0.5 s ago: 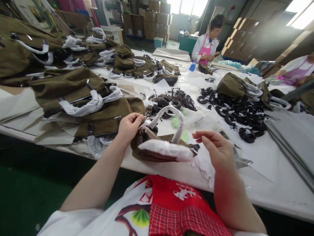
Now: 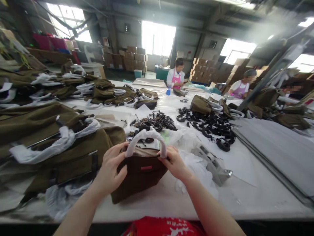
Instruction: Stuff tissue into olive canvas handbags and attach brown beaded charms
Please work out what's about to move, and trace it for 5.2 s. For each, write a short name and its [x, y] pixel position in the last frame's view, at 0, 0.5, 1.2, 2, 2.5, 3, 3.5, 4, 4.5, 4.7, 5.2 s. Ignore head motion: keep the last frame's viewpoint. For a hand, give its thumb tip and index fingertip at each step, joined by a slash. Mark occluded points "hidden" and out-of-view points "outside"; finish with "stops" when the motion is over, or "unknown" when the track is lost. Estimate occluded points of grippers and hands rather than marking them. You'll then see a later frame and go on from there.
olive canvas handbag with wrapped handles: [140, 172] [142, 175] [142, 180] [144, 179] [144, 184] [144, 184] [144, 184] [144, 184] [144, 184] [144, 184] [140, 183]
brown beaded charm with braided cord: hidden hidden hidden [176, 118] [151, 163] [148, 173] [153, 190] [161, 185] [161, 182] [172, 198] [162, 173]
left hand: [129, 164]/[134, 154] [131, 169]/[131, 165] [129, 166]/[126, 161] [130, 161]/[123, 151] [156, 156]/[159, 162] [145, 159]/[150, 160] [140, 164]/[142, 161] [159, 177]/[162, 179] [159, 174]/[159, 177] [155, 176]/[157, 181] [152, 151]/[156, 151]
right hand: [160, 157]/[158, 157] [163, 149]/[158, 145] [158, 130]/[159, 127] [178, 106]/[175, 111] [178, 138]/[173, 139] [153, 183]/[154, 184] [158, 177]/[158, 184] [166, 174]/[163, 178] [165, 174]/[165, 181] [164, 177]/[164, 188] [157, 162]/[159, 166]

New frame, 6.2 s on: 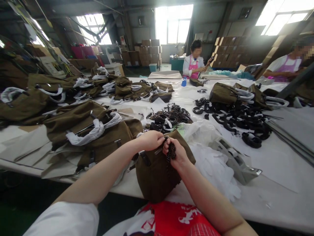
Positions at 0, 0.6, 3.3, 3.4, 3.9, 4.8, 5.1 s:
olive canvas handbag with wrapped handles: [159, 170] [169, 166] hidden hidden hidden hidden hidden
olive canvas handbag with wrapped handles: [78, 122] [78, 122] [109, 188] [132, 205] [141, 216] [148, 193] [163, 188]
brown beaded charm with braided cord: [170, 153] [170, 166] hidden hidden hidden hidden hidden
left hand: [163, 140]/[159, 145] [156, 161]/[151, 169] [98, 130]/[103, 138] [130, 149]/[133, 155] [147, 217]/[152, 192] [130, 165]/[134, 163] [143, 162]/[146, 157]
right hand: [169, 139]/[168, 143] [172, 149]/[173, 145] unknown

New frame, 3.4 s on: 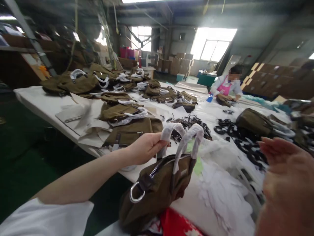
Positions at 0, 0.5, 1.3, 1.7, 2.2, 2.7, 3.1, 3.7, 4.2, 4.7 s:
olive canvas handbag with wrapped handles: [157, 189] [168, 198] [168, 185] [179, 187] [175, 190] [173, 185] [175, 183] [172, 187] [171, 184] [176, 182]
small green paper tag: hidden hidden hidden hidden hidden hidden hidden [196, 163] [198, 160] [176, 172]
left hand: [168, 141]/[165, 148] [176, 202]/[176, 185] [159, 155]/[159, 155] [172, 157]/[171, 154] [171, 163]/[170, 161] [164, 162]/[167, 159] [157, 163]/[157, 163] [152, 173]/[152, 175] [155, 170]/[156, 170] [178, 163]/[178, 163]
right hand: [294, 159]/[274, 140] [207, 200]/[195, 189] [175, 227]/[168, 235] [167, 179]/[168, 178] [166, 177]/[165, 186] [172, 172]/[170, 171] [166, 209]/[162, 202] [200, 173]/[200, 170] [207, 158]/[206, 162] [180, 174]/[177, 178]

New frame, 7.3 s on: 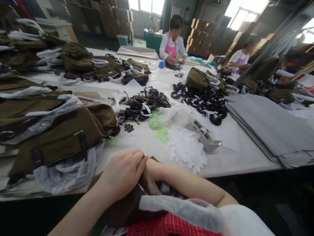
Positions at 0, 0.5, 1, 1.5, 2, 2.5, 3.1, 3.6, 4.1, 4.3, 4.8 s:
olive canvas handbag with wrapped handles: [135, 200] [149, 184] [148, 182] [152, 178] [156, 181] [156, 182] [155, 182] [146, 192] [146, 191] [146, 190] [145, 186]
left hand: [147, 156]/[142, 167] [150, 157]/[148, 165] [151, 158]/[150, 165] [153, 155]/[153, 159] [149, 155]/[150, 156] [148, 155]/[149, 160] [149, 158]/[150, 161] [138, 154]/[145, 165] [137, 156]/[145, 165] [136, 157]/[145, 164] [136, 158]/[138, 162]

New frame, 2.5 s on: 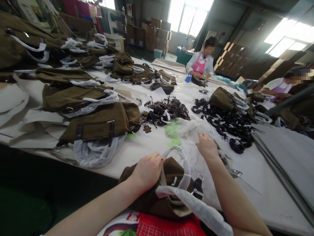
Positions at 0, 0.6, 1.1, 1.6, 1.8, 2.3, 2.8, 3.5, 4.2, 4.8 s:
olive canvas handbag with wrapped handles: [164, 189] [164, 188] [158, 193] [157, 193] [158, 192] [157, 188] [152, 176] [152, 163] [158, 178] [158, 180]
left hand: [163, 160]/[162, 164] [163, 162]/[163, 166] [157, 155]/[160, 168] [156, 157]/[159, 168] [155, 158]/[160, 167] [155, 158]/[154, 163] [167, 136]/[163, 146] [164, 117]/[163, 114] [155, 136]/[157, 132] [158, 132]/[159, 131]
right hand: [199, 141]/[197, 137] [170, 124]/[167, 128] [162, 161]/[171, 177] [161, 169]/[172, 177] [161, 170]/[171, 177] [163, 159]/[162, 158] [165, 156]/[161, 157] [172, 156]/[165, 163] [167, 156]/[164, 164] [169, 155]/[166, 163]

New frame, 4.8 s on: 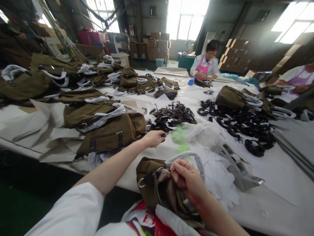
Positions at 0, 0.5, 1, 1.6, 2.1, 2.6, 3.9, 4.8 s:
coiled black strap with metal clasp: [161, 134] [156, 151] [154, 154] [154, 164] [148, 159] [150, 160] [151, 165] [145, 163]
left hand: [164, 139]/[165, 137] [161, 155]/[163, 150] [156, 157]/[160, 152] [157, 167]/[161, 162] [153, 162]/[153, 157] [154, 164]/[156, 152] [160, 169]/[160, 174] [163, 176]/[162, 184]
right hand: [174, 163]/[172, 171] [174, 166]/[174, 176] [170, 166]/[171, 176] [165, 168]/[166, 177] [165, 171]/[167, 181] [161, 169]/[164, 179] [166, 170]/[162, 174] [166, 183]/[166, 191]

